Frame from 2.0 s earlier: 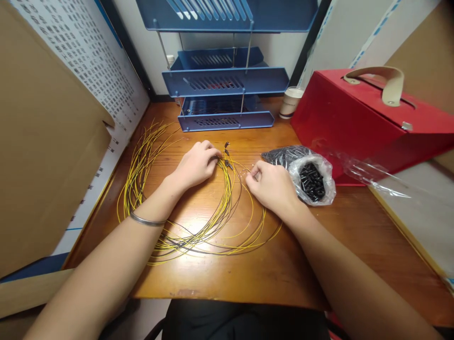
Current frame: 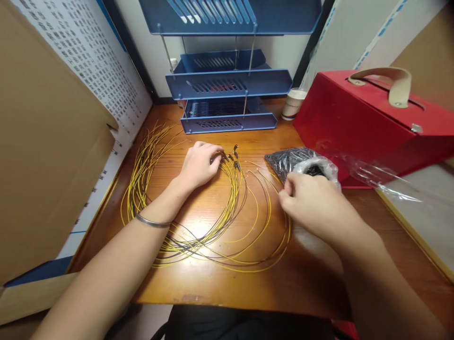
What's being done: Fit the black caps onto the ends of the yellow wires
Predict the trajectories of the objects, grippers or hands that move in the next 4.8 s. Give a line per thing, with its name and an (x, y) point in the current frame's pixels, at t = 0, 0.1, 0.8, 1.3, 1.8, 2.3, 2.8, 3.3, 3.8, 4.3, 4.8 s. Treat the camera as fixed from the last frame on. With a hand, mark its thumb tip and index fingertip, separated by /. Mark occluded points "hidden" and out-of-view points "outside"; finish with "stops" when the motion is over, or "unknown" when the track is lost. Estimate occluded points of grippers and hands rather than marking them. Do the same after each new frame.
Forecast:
left hand: (220, 157)/(224, 154) (220, 157)/(223, 154) (237, 169)/(240, 159) (256, 194)/(255, 174) (237, 171)/(239, 170) (214, 164)/(217, 155) (237, 173)/(231, 178) (249, 171)/(246, 175) (247, 167)/(250, 164) (251, 166)/(247, 158) (252, 166)/(248, 158)
right hand: (288, 189)/(288, 195) (292, 201)/(293, 207) (264, 182)/(266, 180) (264, 174)/(262, 177) (258, 175)/(257, 173) (256, 175)/(252, 167) (256, 174)/(253, 169) (249, 168)/(246, 172) (244, 177)/(240, 179) stops

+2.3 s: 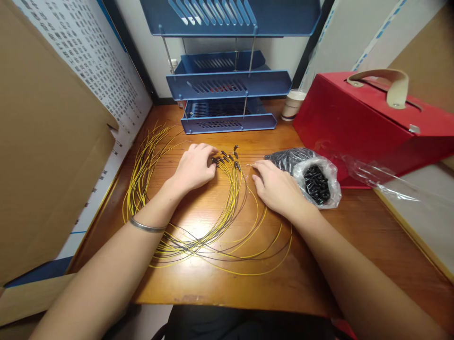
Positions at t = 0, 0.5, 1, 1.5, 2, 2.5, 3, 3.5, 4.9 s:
left hand: (214, 164)/(217, 155) (237, 173)/(231, 178) (249, 171)/(246, 175) (248, 167)/(251, 164) (251, 166)/(248, 158) (253, 166)/(249, 158) (253, 166)/(250, 159) (253, 165)/(253, 160) (256, 177)/(247, 178)
right hand: (256, 175)/(252, 167) (257, 175)/(253, 169) (250, 168)/(247, 173) (245, 178)/(241, 179) (245, 174)/(244, 177) (245, 174)/(244, 179) (244, 174)/(242, 179) (244, 177)/(243, 183) (252, 177)/(254, 184)

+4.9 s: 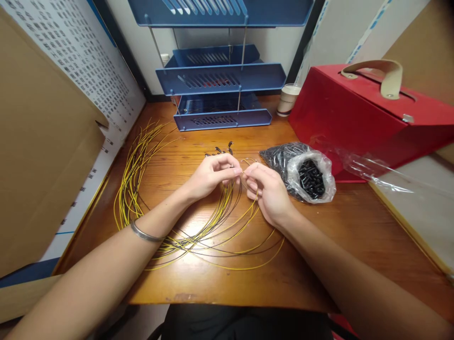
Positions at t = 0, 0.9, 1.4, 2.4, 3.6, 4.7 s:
left hand: (248, 172)/(240, 174) (248, 173)/(241, 169) (246, 172)/(241, 168) (248, 174)/(241, 171) (246, 174)/(240, 170) (244, 164)/(245, 157)
right hand: (244, 172)/(247, 179) (245, 170)/(248, 177) (246, 169)/(249, 174) (244, 169)/(248, 175) (241, 168)/(243, 173) (242, 166)/(241, 170)

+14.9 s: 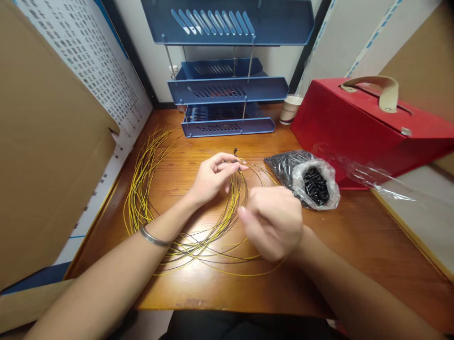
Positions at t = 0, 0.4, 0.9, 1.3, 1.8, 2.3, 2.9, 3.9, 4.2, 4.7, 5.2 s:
left hand: (243, 165)/(236, 163) (245, 167)/(237, 165) (246, 168)/(238, 166) (245, 167)/(238, 166) (247, 171)/(242, 166) (250, 172)/(246, 170) (245, 167)/(241, 166) (243, 164)/(239, 163) (243, 163)/(239, 161) (244, 165)/(239, 164) (243, 162)/(238, 161)

